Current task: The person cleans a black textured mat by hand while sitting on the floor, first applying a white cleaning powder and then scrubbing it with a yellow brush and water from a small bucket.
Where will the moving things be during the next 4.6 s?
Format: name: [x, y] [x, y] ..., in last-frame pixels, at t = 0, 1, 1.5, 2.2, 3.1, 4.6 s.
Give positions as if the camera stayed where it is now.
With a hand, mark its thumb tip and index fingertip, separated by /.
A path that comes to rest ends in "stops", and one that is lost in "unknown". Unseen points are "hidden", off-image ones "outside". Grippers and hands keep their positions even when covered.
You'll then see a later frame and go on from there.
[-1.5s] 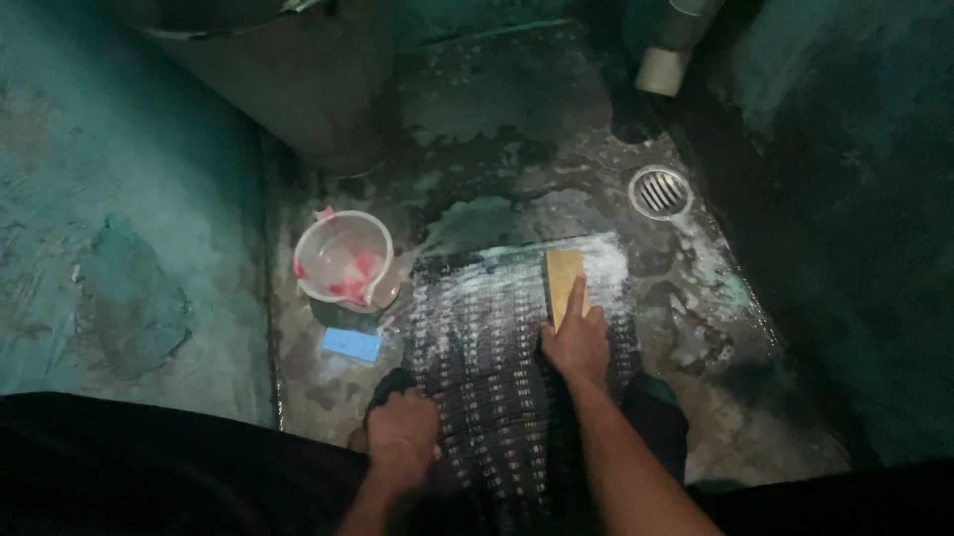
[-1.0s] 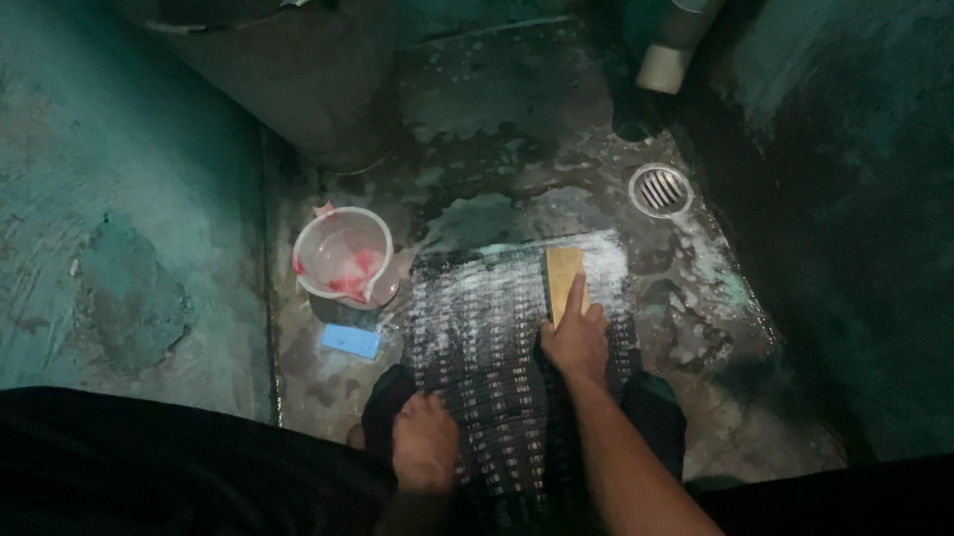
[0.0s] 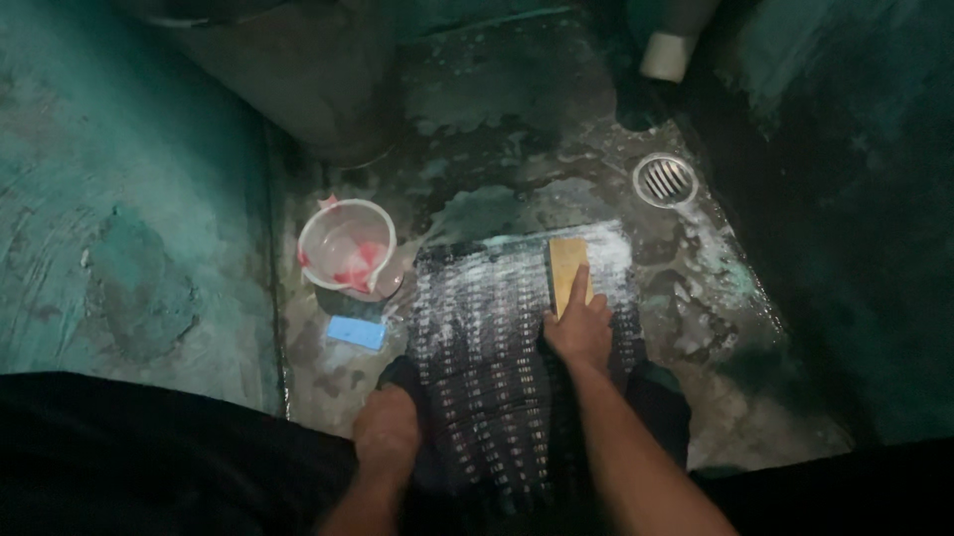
yellow scrub brush: [571, 287] [570, 288] [572, 286] [571, 286] [492, 304] [571, 296]
left hand: [397, 409]/[395, 407] [402, 404]/[402, 407] [420, 414]/[398, 408] [425, 400]/[401, 400] [413, 396]/[399, 400] [413, 403]/[409, 411]
right hand: [545, 316]/[589, 262] [542, 317]/[587, 263] [544, 317]/[589, 263] [544, 317]/[589, 262] [486, 341]/[502, 285] [657, 66]/[694, 59]

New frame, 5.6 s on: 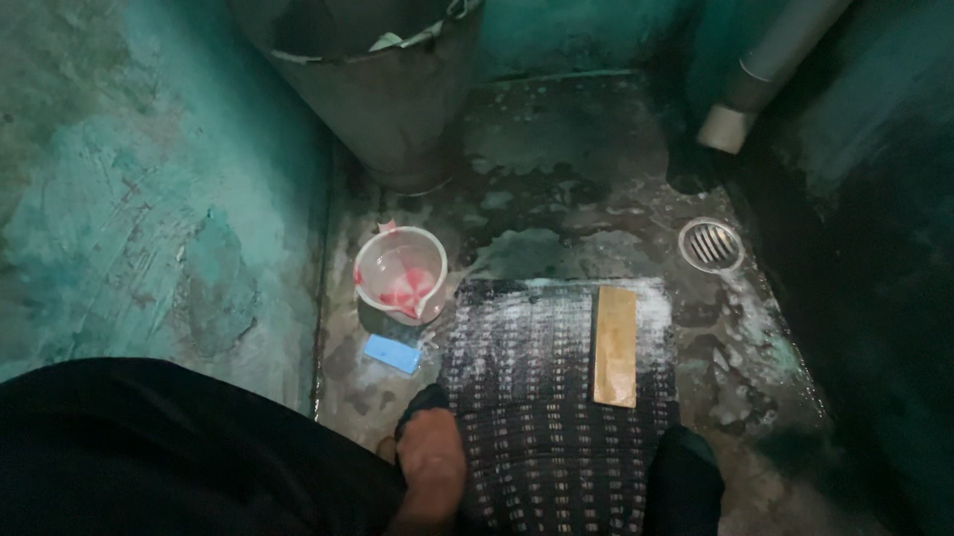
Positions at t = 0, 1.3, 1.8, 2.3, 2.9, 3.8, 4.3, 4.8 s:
yellow scrub brush: [614, 345] [534, 337] [537, 338] [534, 338] [523, 331] [611, 326] [533, 334] [586, 334]
left hand: [438, 427]/[441, 434] [484, 490]/[466, 471] [483, 506]/[463, 499] [504, 436]/[496, 432] [514, 412]/[504, 359] [508, 418]/[488, 346] [508, 413]/[496, 353] [500, 395]/[494, 356]
right hand: [698, 160]/[737, 149] [522, 377]/[542, 312] [523, 378]/[547, 313] [520, 363]/[546, 314] [518, 359]/[523, 322] [578, 345]/[614, 313] [515, 372]/[536, 319] [560, 363]/[596, 316]

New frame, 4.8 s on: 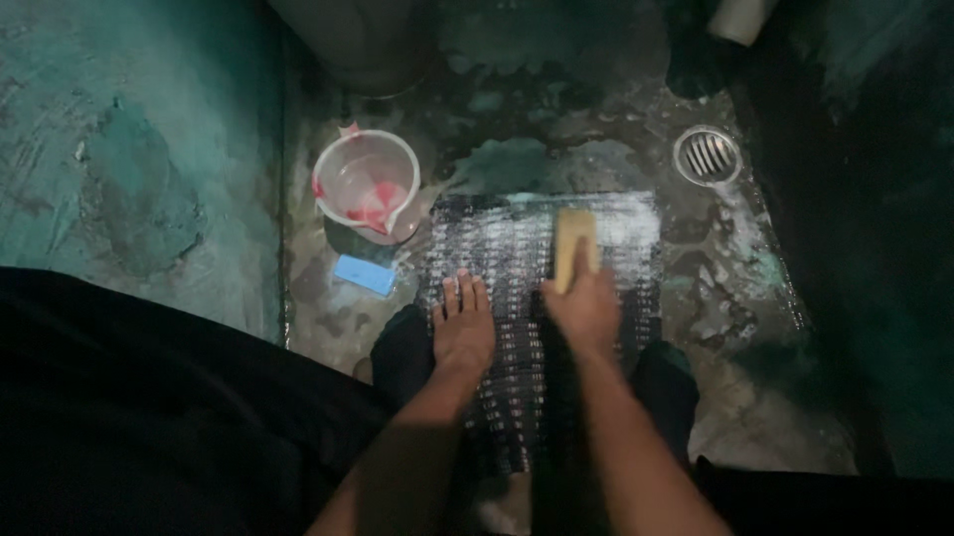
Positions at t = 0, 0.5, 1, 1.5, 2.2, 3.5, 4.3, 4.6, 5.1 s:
yellow scrub brush: [575, 256] [621, 257] [499, 263] [644, 257] [644, 256] [538, 238] [563, 237] [606, 239] [571, 228]
left hand: [479, 318]/[474, 278] [479, 320]/[474, 275] [483, 323]/[475, 276] [480, 327]/[476, 279] [484, 322]/[478, 276] [484, 327]/[463, 278] [493, 335]/[464, 280] stops
right hand: [544, 286]/[586, 237] [587, 277]/[631, 243] [491, 292]/[513, 244] [609, 273]/[653, 254] [600, 274]/[643, 236] [525, 277]/[549, 220] [545, 278]/[577, 222] [569, 268]/[615, 234] [549, 255]/[582, 213]

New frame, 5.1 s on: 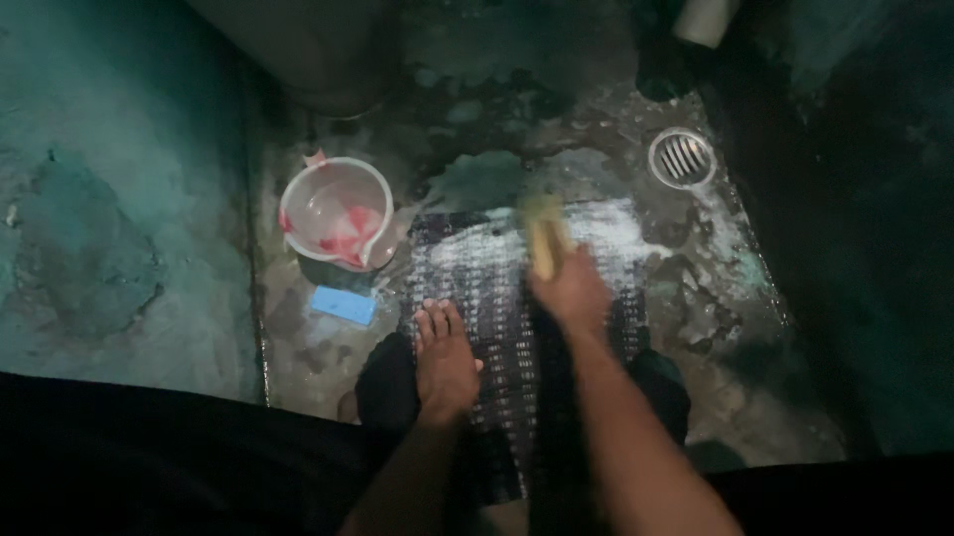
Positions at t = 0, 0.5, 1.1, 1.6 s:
yellow scrub brush: [549, 240] [480, 252] [443, 251] [489, 229]
left hand: [477, 362]/[442, 302] [479, 362]/[445, 301] [466, 344]/[446, 301] [474, 355]/[443, 298]
right hand: [528, 269]/[559, 224] [467, 298]/[473, 235] [446, 294]/[451, 233] [464, 272]/[477, 218]

